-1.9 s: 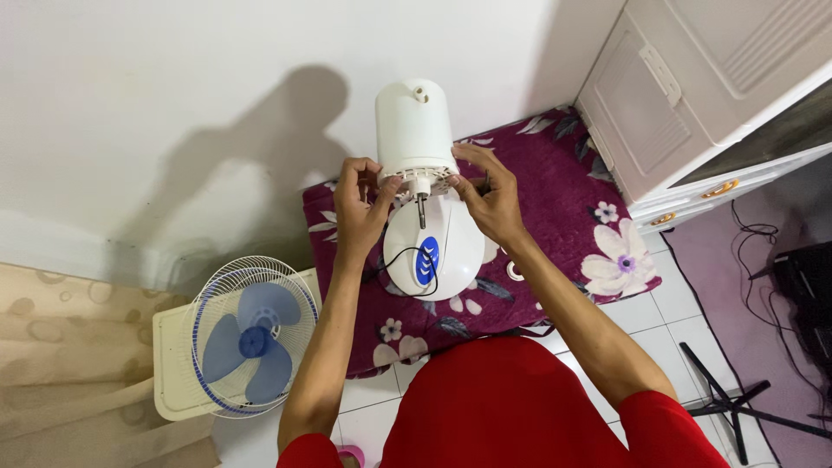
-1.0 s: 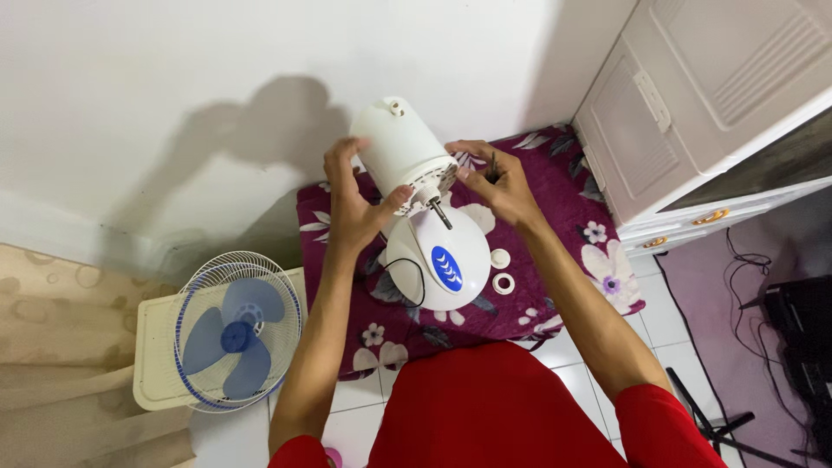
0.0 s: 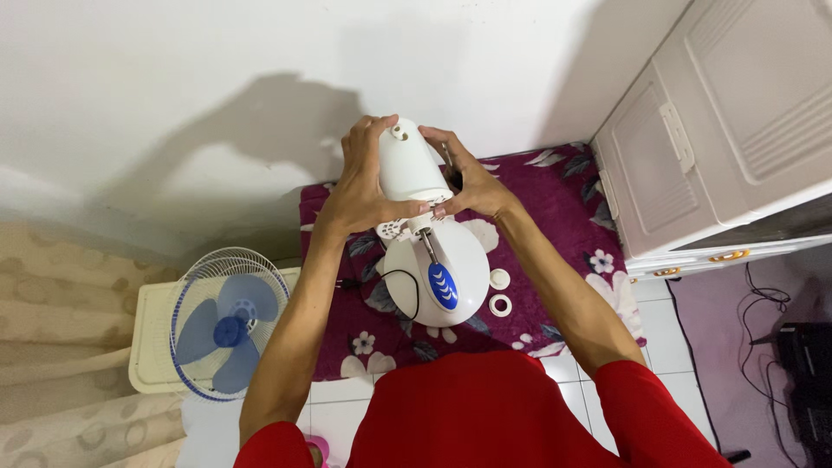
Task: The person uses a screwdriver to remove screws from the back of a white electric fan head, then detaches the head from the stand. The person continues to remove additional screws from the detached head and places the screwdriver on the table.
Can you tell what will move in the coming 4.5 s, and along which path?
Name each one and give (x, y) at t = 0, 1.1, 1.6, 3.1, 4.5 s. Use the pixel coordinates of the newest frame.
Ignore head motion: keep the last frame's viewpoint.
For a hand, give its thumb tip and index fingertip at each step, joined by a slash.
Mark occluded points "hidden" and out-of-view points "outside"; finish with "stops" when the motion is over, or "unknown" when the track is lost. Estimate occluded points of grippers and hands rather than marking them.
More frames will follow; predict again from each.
white electric fan body (motor head and stand): (419, 202) (412, 212) (411, 215) (382, 206) (381, 208)
black-handled screwdriver: (451, 168) (472, 239) (466, 225) (477, 184) (452, 188)
left hand: (426, 211)/(393, 117) (367, 180)/(355, 154) (359, 148)/(373, 129) (314, 141)/(325, 130) (396, 216)/(363, 193)
right hand: (437, 219)/(420, 131) (436, 237)/(461, 213) (419, 218)/(460, 172) (450, 181)/(449, 170) (422, 185)/(435, 202)

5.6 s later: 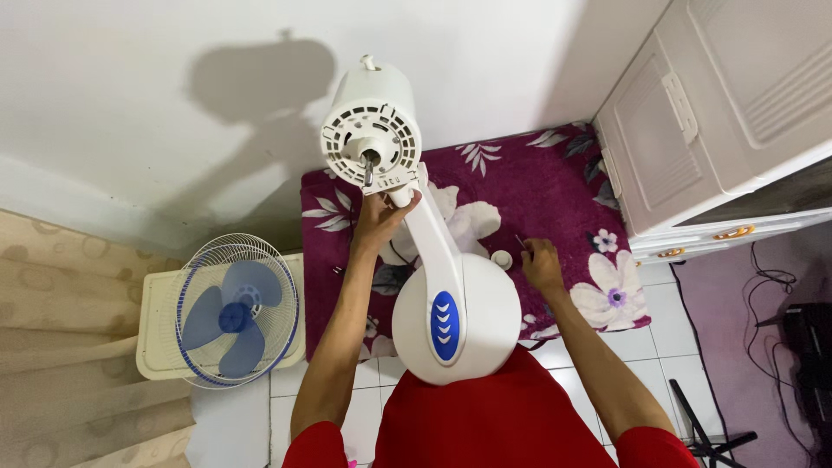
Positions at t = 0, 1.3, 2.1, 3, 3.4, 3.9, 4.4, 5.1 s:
white electric fan body (motor head and stand): (413, 208) (414, 215) (420, 213) (402, 178) (413, 178) (420, 178) stops
black-handled screwdriver: (525, 247) hidden hidden (528, 273) stops
left hand: (418, 195)/(407, 173) (410, 209)/(395, 189) (417, 212)/(384, 186) (406, 192)/(404, 184) (418, 186)/(415, 176) (421, 181)/(413, 167) (418, 181)/(411, 165) (424, 185)/(419, 172)
right hand: (523, 250)/(526, 239) (424, 204)/(419, 181) (430, 188)/(443, 207) (423, 189)/(425, 193) (439, 177)/(428, 194) (435, 191)/(442, 185) (434, 188)/(441, 188) (447, 178)/(430, 195)

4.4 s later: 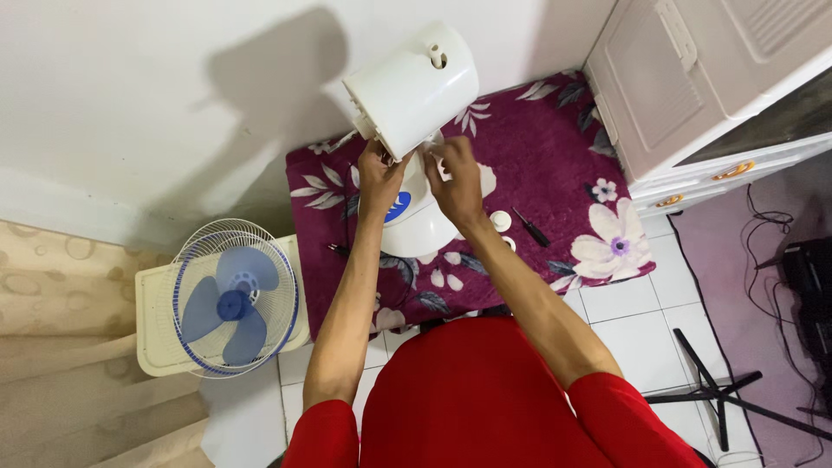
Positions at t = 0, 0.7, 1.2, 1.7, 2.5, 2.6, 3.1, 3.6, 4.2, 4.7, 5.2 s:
left hand: (412, 148)/(403, 131) (418, 151)/(412, 138) (419, 143)/(370, 112) (417, 134)/(387, 104) (418, 139)/(401, 114) (420, 140)/(398, 114) (420, 141)/(395, 110) (417, 141)/(407, 128) (403, 152)/(376, 130) (401, 151)/(379, 129) (411, 154)/(388, 125)
right hand: (429, 151)/(436, 151) (441, 141)/(426, 161) (444, 137)/(432, 157) (425, 149)/(433, 138) (439, 141)/(436, 153) (440, 140)/(435, 156) (439, 139)/(433, 161) (423, 144)/(434, 149) (435, 139)/(420, 159) (435, 142)/(422, 157) (439, 144)/(436, 156)

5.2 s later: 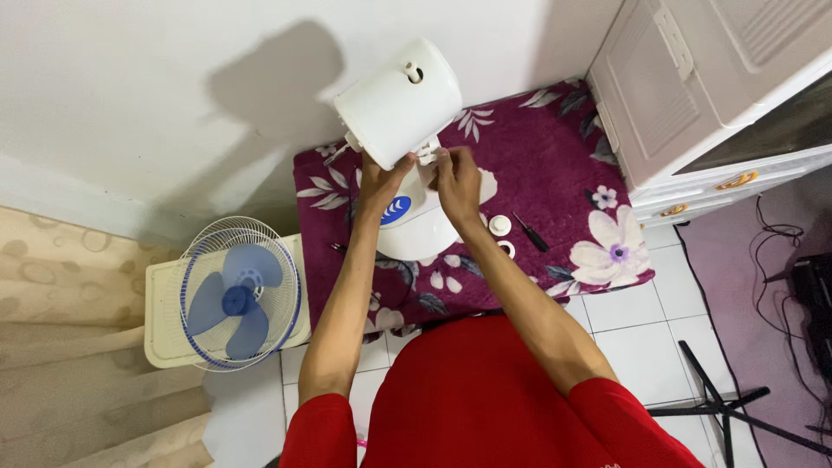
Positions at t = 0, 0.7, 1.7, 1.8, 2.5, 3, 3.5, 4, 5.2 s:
white electric fan body (motor head and stand): (406, 146) (408, 149) (421, 134) (421, 136) (413, 151) (418, 155) (416, 152) stops
left hand: (413, 159)/(390, 130) (406, 160)/(389, 125) (402, 105)/(356, 61) (402, 106)/(356, 64) (413, 161)/(373, 101) (415, 166)/(401, 135) (410, 168)/(389, 142) (410, 160)/(405, 147) (409, 155)/(403, 143)
right hand: (440, 149)/(438, 161) (427, 158)/(439, 160) (434, 143)/(440, 125) (435, 141)/(442, 127) (447, 142)/(434, 161) (437, 153)/(442, 169) (429, 162)/(447, 158) (444, 152)/(442, 158) (432, 145)/(429, 165)

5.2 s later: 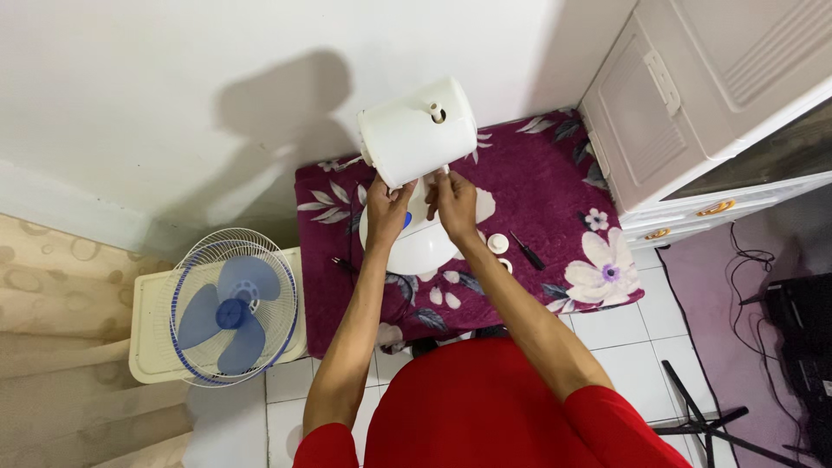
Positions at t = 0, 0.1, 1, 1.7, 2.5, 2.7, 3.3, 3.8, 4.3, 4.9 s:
white electric fan body (motor head and stand): (416, 174) (416, 174) (417, 175) (420, 177) (420, 171) (421, 170) (423, 165) (422, 166) (424, 139) (428, 142)
left hand: (416, 179)/(410, 166) (416, 179)/(411, 167) (416, 178)/(410, 164) (419, 193)/(396, 155) (419, 187)/(372, 128) (421, 183)/(372, 128) (429, 184)/(371, 131) (427, 181)/(370, 132) (412, 114)/(361, 89) (384, 121)/(356, 101)
right hand: (439, 169)/(433, 188) (444, 168)/(428, 187) (431, 175)/(446, 183) (439, 186)/(455, 178) (442, 186)/(452, 181) (438, 184)/(453, 183) (439, 173)/(454, 185) (440, 170)/(454, 186) (436, 149)/(448, 136) (426, 130)/(471, 73)

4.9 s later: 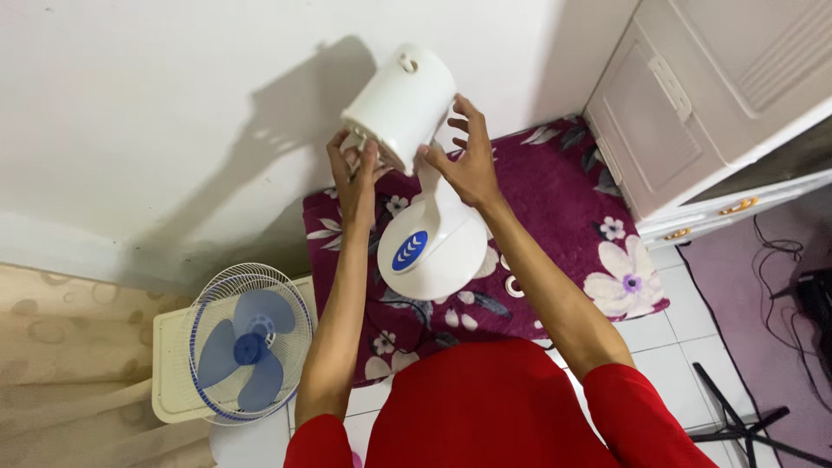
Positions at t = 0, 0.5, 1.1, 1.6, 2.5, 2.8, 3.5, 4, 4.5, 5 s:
white electric fan body (motor head and stand): (422, 162) (422, 190) (416, 210) (420, 210) (417, 195) (413, 177) (419, 197) (422, 208) stops
black-handled screwdriver: (539, 265) (539, 265) (539, 265) (539, 265) (539, 265) (539, 265) (539, 265) (539, 265) (539, 265) (564, 261)
left hand: (377, 146)/(348, 127) (409, 198)/(369, 166) (382, 197)/(360, 168) (389, 171)/(379, 156) (393, 166)/(384, 153) (375, 148)/(368, 138) (390, 198)/(379, 183) (398, 221)/(386, 208) (387, 240)/(376, 230) (525, 269)/(521, 264)
right hand: (419, 151)/(460, 91) (425, 220)/(478, 107) (430, 190)/(440, 94) (446, 162)/(438, 95) (454, 144)/(434, 86) (434, 133)/(438, 62) (444, 188)/(440, 99) (446, 209)/(445, 138) (551, 221)/(548, 208) (556, 270)/(565, 254)

